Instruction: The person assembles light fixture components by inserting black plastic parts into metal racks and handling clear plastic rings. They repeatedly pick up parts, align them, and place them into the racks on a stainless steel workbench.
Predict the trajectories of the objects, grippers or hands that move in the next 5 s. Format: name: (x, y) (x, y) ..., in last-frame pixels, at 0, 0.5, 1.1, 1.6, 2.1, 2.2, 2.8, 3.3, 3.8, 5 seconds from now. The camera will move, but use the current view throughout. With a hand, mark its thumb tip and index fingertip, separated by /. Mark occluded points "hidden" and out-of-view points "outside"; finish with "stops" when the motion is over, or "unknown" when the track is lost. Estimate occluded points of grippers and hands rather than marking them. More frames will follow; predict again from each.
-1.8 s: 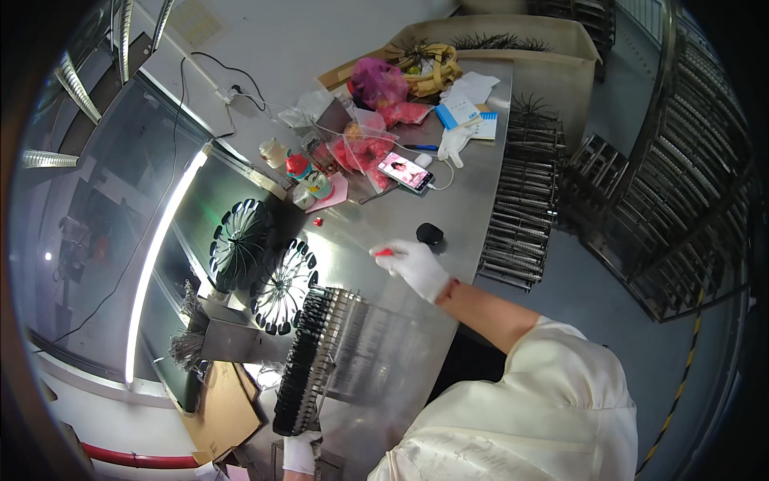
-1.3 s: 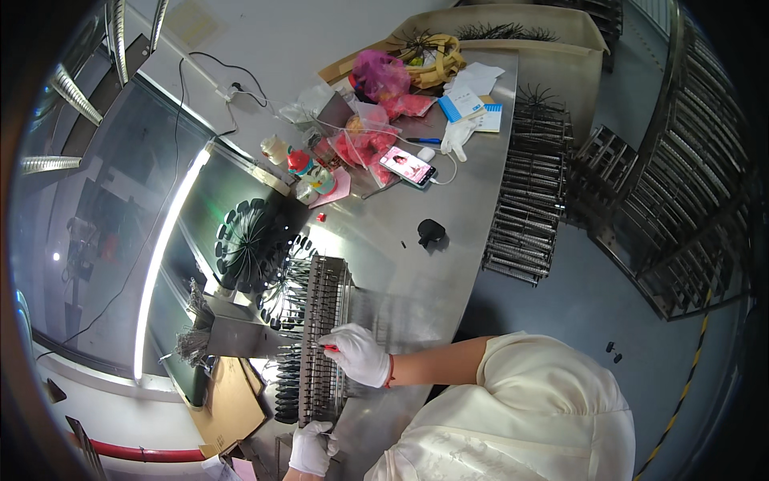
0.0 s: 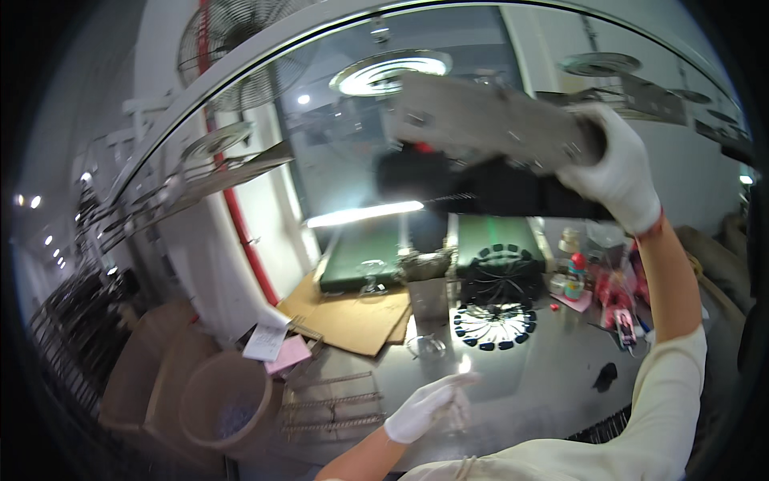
metal rack filled with black lenses: (493, 150) (415, 96) (423, 105) (439, 118) (439, 118) (439, 118) (439, 118) (439, 118) (439, 118) hidden
small red clip: (423, 148) (380, 106) (379, 121) hidden hidden hidden hidden hidden hidden hidden
slotted metal rack with four rails: (204, 186) (204, 186) (233, 183) (303, 270) (374, 341) (386, 352) (491, 409) (509, 401) stops
stack of black lenses: (607, 374) (607, 374) (607, 374) (607, 374) (607, 373) (600, 374) (592, 369) (476, 426) (466, 432) (466, 412)
left hand: (452, 384)/(476, 376) (409, 387)/(432, 386) (219, 220)/(182, 201) unknown
right hand: (560, 172)/(573, 116) (457, 92)/(471, 44) (454, 92)/(467, 47) (703, 235)/(707, 219) (604, 386)/(610, 359) (598, 385)/(601, 364) (583, 381)/(586, 368) (472, 431)/(470, 420) (470, 438)/(460, 423) (463, 373)/(460, 361)

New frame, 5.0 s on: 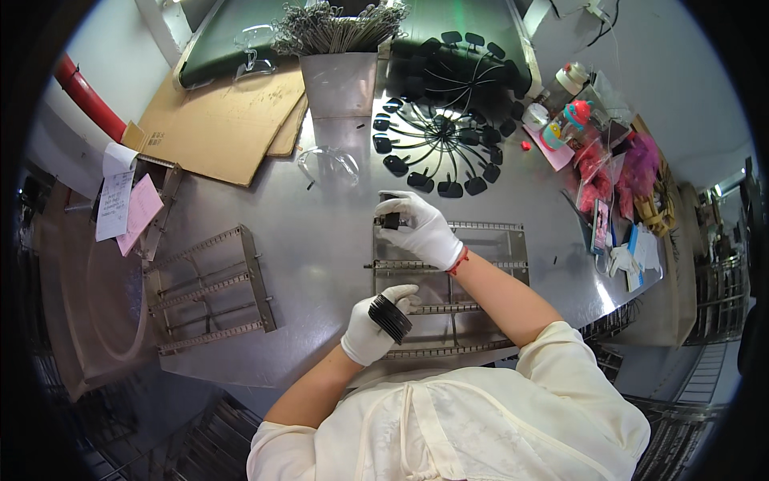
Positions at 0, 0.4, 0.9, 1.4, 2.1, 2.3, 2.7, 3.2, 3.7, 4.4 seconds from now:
stack of black lenses: (389, 317) (367, 323) (371, 320) (387, 260) (442, 308) (501, 244) (458, 223) (479, 224) (502, 222) hidden
left hand: (406, 302)/(415, 289) (387, 299)/(395, 291) (392, 300)/(401, 291) (390, 240)/(403, 213) (440, 321)/(446, 324) (444, 301)/(451, 299) (421, 297)/(429, 291) (411, 296)/(422, 288) (418, 297)/(429, 292) (452, 264)/(474, 223)
right hand: (385, 233)/(380, 212) (387, 242)/(376, 226) (435, 245)/(426, 216) (433, 243)/(434, 197) (448, 330)/(439, 280) (502, 256)/(498, 219) (449, 237)/(448, 222) (471, 244)/(467, 223) (504, 241)/(503, 210) (480, 244)/(492, 201)

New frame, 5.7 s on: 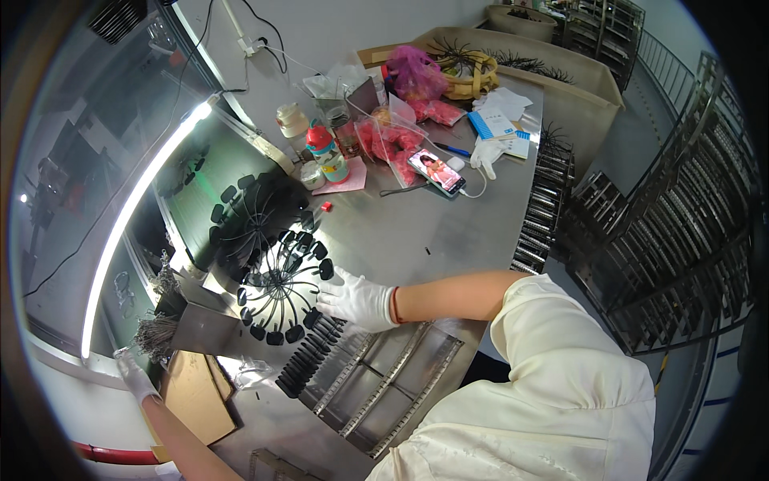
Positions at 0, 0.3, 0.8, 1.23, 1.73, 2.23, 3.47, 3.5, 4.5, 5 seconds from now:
slotted metal rack with four rails: (375, 373) (373, 365) (368, 370) (374, 370) (379, 367) (390, 377) (407, 375) (406, 376) (412, 372) (401, 380)
stack of black lenses: (342, 315) (340, 313) (336, 312) (341, 311) (349, 312) (360, 324) (379, 317) (377, 317) (380, 315) (369, 320)
thin metal pin: hidden hidden hidden hidden (120, 433) (237, 458) (224, 425) (229, 434) (293, 411) (307, 396)
left hand: (124, 352)/(122, 351) (140, 342)/(138, 337) (146, 347)/(141, 344) (141, 342)/(137, 338) (106, 454)/(112, 444) (235, 448)/(242, 442) (221, 419)/(231, 415) (226, 423)/(236, 418) (289, 402)/(301, 397) (290, 401)/(302, 396)
right hand: (349, 332)/(319, 301) (404, 397)/(400, 379) (410, 407)/(424, 380) (410, 412)/(430, 385) (431, 409)/(446, 385) (443, 411)/(457, 389) (458, 413)/(476, 389) (458, 413)/(476, 389) (475, 401)/(494, 374) (463, 408)/(483, 381)

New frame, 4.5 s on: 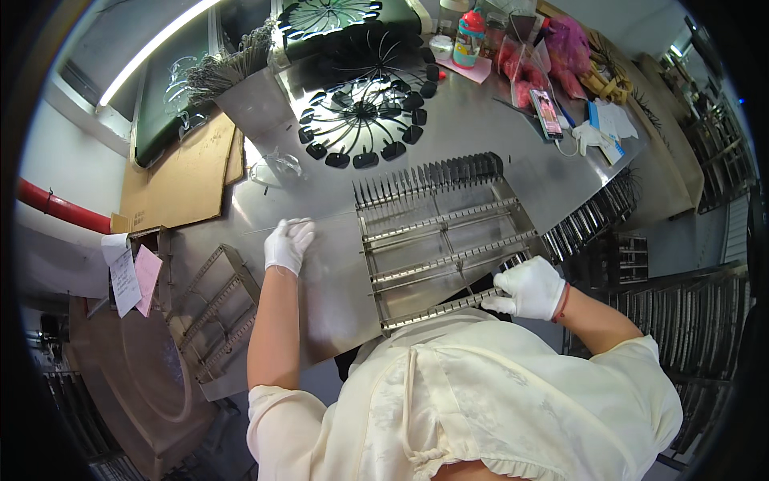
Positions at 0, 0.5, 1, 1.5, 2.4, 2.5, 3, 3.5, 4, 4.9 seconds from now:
slotted metal rack with four rails: (445, 244) (434, 243) (432, 243) (416, 239) (409, 239) (406, 237) (403, 238) (414, 234) stops
stack of black lenses: (451, 176) (441, 172) (437, 171) (419, 170) (392, 199) (406, 195) (398, 199) (420, 173) stops
thin metal pin: (288, 228) (312, 222) (355, 211) (371, 199) hidden hidden hidden hidden hidden hidden
spoked wheel of black lenses: (379, 66) (379, 66) (379, 66) (379, 66) (389, 105) (397, 100) (387, 103) (355, 44) (289, 165) (223, 177)
spoked wheel of black lenses: (328, 12) (328, 12) (328, 12) (328, 12) (328, 12) (328, 12) (328, 12) (328, 12) (328, 12) (330, 52)
left hand: (291, 218)/(306, 219) (292, 217)/(308, 219) (312, 210)/(324, 214) (313, 212)/(313, 212) (324, 237)/(319, 223) (324, 237)/(318, 221) (328, 239)/(322, 225) (290, 201)/(281, 185) (308, 176)/(286, 136) (245, 175)/(207, 147)
right hand: (485, 307)/(511, 294) (473, 304)/(501, 292) (472, 303)/(498, 290) (448, 305)/(470, 293) (400, 111)/(403, 113) (397, 106)/(399, 107) (381, 104)/(387, 94) (381, 38)/(380, 46) (293, 127)/(314, 130) (369, 67)/(356, 45)

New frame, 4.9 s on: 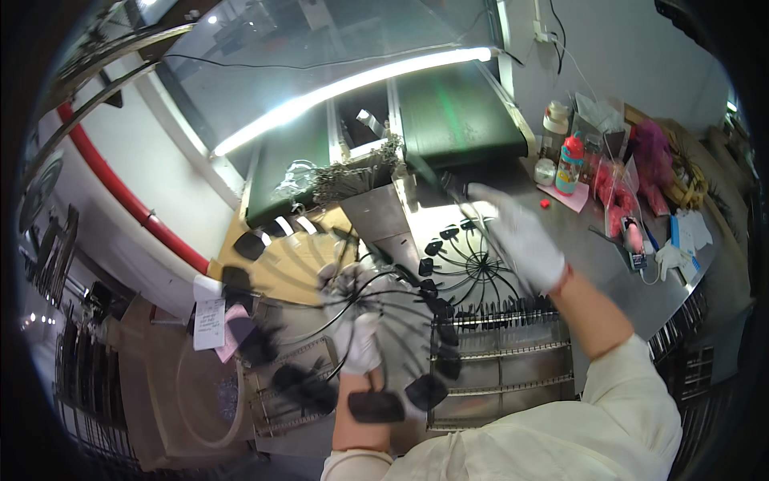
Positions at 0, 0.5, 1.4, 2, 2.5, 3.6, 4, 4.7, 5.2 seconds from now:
spoked wheel of black lenses: (351, 301) (375, 348) (317, 358) (318, 344) (374, 368) (349, 371) (402, 412) (417, 380) (396, 394)
spoked wheel of black lenses: (454, 195) (398, 360) (321, 358) (320, 342) (376, 360) (360, 376) (404, 408) (420, 379) (405, 399)
spoked wheel of black lenses: (478, 262) (478, 262) (485, 262) (462, 212) (381, 350) (365, 374) (403, 396) (422, 374) (409, 396)
left hand: (372, 305)/(336, 265) (423, 355)/(367, 280) (316, 373)/(306, 317) (339, 370)/(321, 314) (412, 404)/(411, 360) (364, 434)/(370, 369) (413, 449)/(431, 386) (406, 423)/(408, 354) (402, 442)/(422, 388)
right hand: (488, 218)/(477, 190) (418, 387)/(401, 365) (482, 247)/(487, 234) (477, 208)/(477, 212) (403, 356)/(410, 356) (512, 321)/(502, 307) (478, 334)/(467, 318) (476, 341)/(473, 323) (463, 333)/(452, 320)

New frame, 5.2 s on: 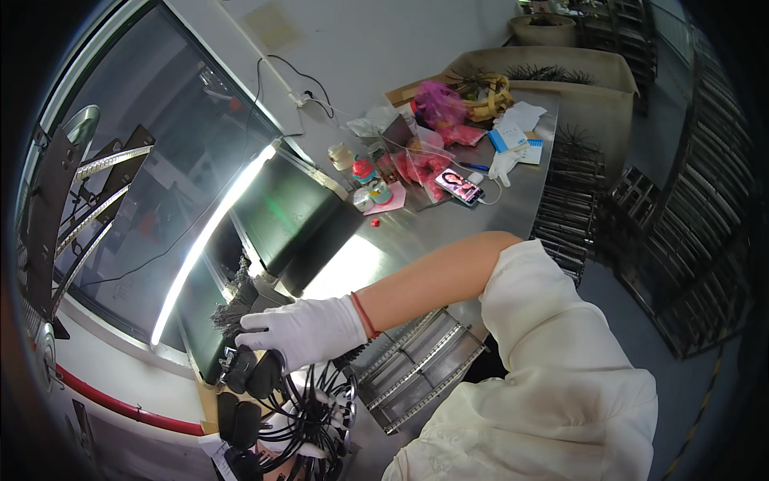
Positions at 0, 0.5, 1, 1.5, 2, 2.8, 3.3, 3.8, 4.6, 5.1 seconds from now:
spoked wheel of black lenses: (306, 415) (272, 408) (298, 401) (304, 419) (235, 390) (289, 364) (296, 368) (305, 368) (291, 370) (295, 352)
spoked wheel of black lenses: (309, 414) (274, 406) (300, 399) (307, 418) (238, 389) (290, 362) (297, 366) (306, 366) (293, 368) (297, 350)
spoked wheel of black lenses: (311, 411) (275, 403) (302, 397) (309, 416) (240, 387) (291, 360) (298, 363) (307, 364) (295, 366) (299, 349)
small stack of black lenses: hidden (331, 320) (346, 351) (409, 296) (442, 265) (461, 254) stops
small stack of black lenses: hidden hidden hidden hidden hidden hidden (340, 358) (345, 357) (372, 359) (373, 373)
left hand: (321, 440)/(324, 404) (264, 401)/(278, 375) (304, 402)/(265, 356) (320, 429)/(316, 383) (238, 396)/(214, 375) (287, 372)/(278, 336) (302, 366)/(291, 340) (309, 358)/(298, 342) (307, 360)/(263, 335) (333, 350)/(277, 322)
right hand: (288, 356)/(272, 353) (342, 325)/(327, 329) (353, 361)/(340, 365) (293, 387)/(283, 370) (441, 268)/(438, 257) (332, 337)/(327, 334) (348, 354)/(336, 343) (348, 364)/(339, 349) (365, 377)/(351, 369) (370, 389)/(354, 383)

